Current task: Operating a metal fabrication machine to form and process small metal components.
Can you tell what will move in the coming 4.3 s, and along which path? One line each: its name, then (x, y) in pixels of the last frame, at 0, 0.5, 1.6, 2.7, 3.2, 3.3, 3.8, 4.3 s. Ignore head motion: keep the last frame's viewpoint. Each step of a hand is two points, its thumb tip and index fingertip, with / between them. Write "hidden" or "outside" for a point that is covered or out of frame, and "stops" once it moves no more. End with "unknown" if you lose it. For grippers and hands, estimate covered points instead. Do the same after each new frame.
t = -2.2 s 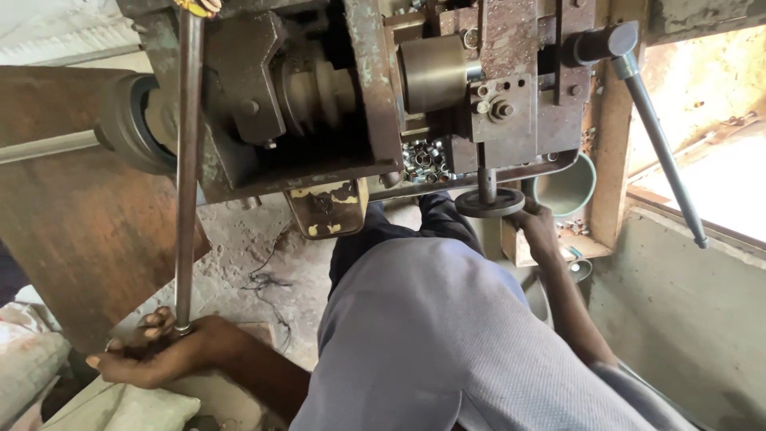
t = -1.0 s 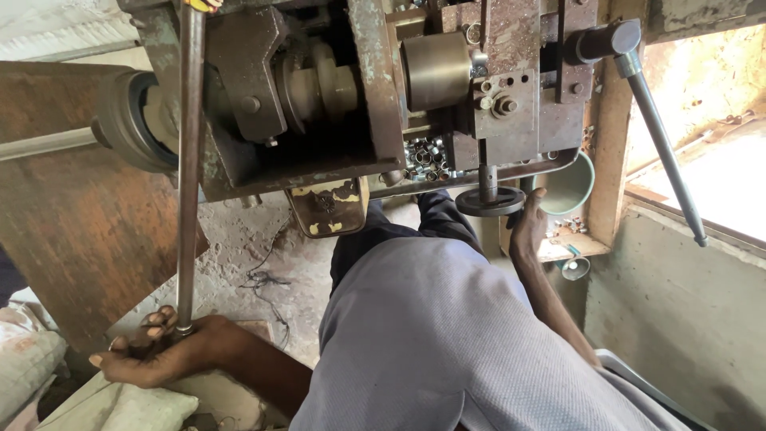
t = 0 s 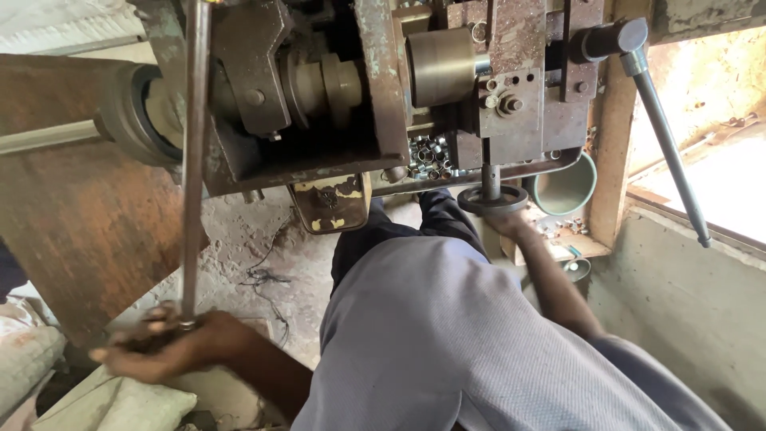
left hand: (146, 327)/(117, 348) (133, 333)/(99, 350) (111, 359)/(133, 334) (131, 325)/(91, 361) (133, 333)/(111, 349) (111, 367)/(131, 334) (128, 351)/(103, 342) (144, 324)/(103, 358)
right hand: (471, 206)/(468, 204) (467, 220)/(462, 215) (496, 204)/(490, 213) (501, 219)/(494, 225) (540, 196)/(505, 206) (546, 191)/(507, 206) (534, 195)/(502, 212) (495, 221)/(483, 221)

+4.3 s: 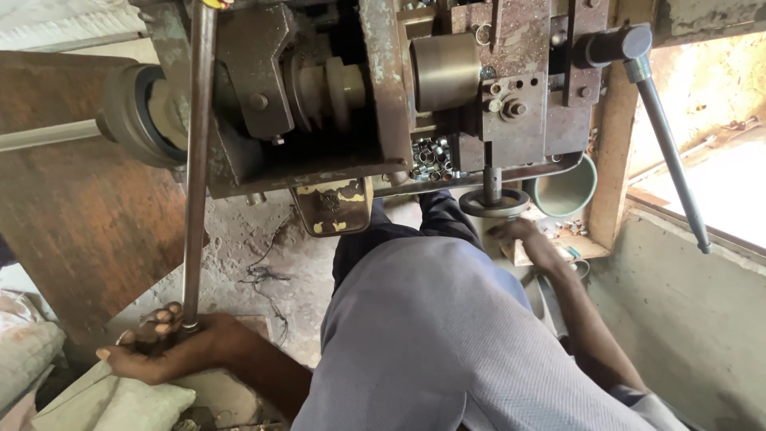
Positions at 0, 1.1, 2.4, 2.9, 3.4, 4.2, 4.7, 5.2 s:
left hand: (150, 320)/(110, 353) (122, 364)/(130, 331) (155, 319)/(113, 356) (146, 316)/(103, 359) (150, 316)/(102, 358) (151, 313)/(110, 345) (130, 341)/(122, 333) (135, 337)/(99, 348)
right hand: (499, 222)/(488, 222) (526, 204)/(501, 217) (475, 225)/(469, 227) (494, 228)/(486, 228) (535, 200)/(505, 208) (496, 203)/(482, 215) (469, 222)/(463, 222) (487, 229)/(480, 229)

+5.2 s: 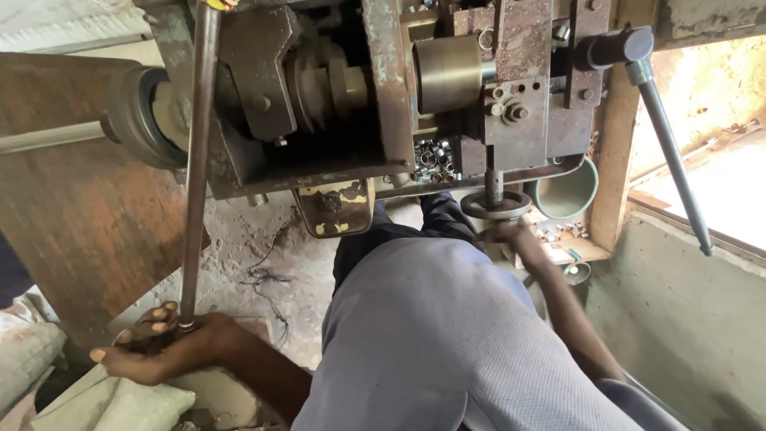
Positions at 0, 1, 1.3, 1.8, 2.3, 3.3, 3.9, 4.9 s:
left hand: (135, 338)/(100, 349) (142, 330)/(108, 358) (126, 358)/(134, 328) (153, 322)/(114, 345) (148, 323)/(103, 352) (154, 323)/(107, 351) (144, 335)/(118, 340) (143, 330)/(114, 345)
right hand: (488, 229)/(481, 229) (556, 188)/(519, 209) (486, 205)/(481, 213) (469, 221)/(462, 220) (487, 224)/(484, 222) (555, 190)/(516, 206) (476, 206)/(472, 210) (494, 211)/(494, 200)

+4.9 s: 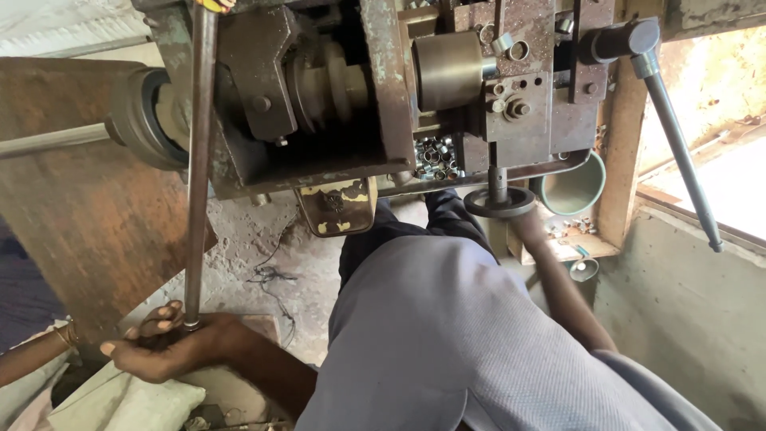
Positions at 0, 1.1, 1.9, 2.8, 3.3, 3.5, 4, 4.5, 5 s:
left hand: (148, 331)/(119, 345) (131, 355)/(139, 334) (184, 313)/(138, 353) (145, 342)/(125, 343) (130, 361)/(150, 331) (130, 363)/(152, 332) (174, 317)/(128, 352) (145, 339)/(115, 345) (132, 363)/(156, 329)
right hand: (498, 209)/(498, 198) (543, 195)/(508, 215) (490, 210)/(478, 204) (552, 196)/(516, 201) (556, 192)/(516, 205) (498, 208)/(488, 225) (476, 224)/(474, 228) (490, 225)/(487, 222) (534, 201)/(511, 205)

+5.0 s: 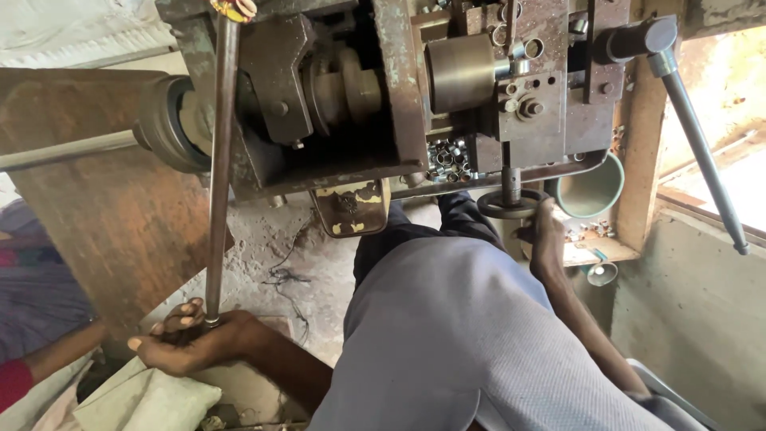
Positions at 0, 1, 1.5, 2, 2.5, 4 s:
left hand: (141, 358)/(164, 325) (160, 323)/(121, 341) (194, 310)/(147, 347) (160, 329)/(124, 345) (164, 340)/(156, 329) (165, 326)/(125, 354)
right hand: (541, 202)/(518, 206) (486, 206)/(481, 214) (488, 212)/(475, 207) (510, 215)/(504, 207) (574, 194)/(534, 210) (480, 229)/(478, 221)

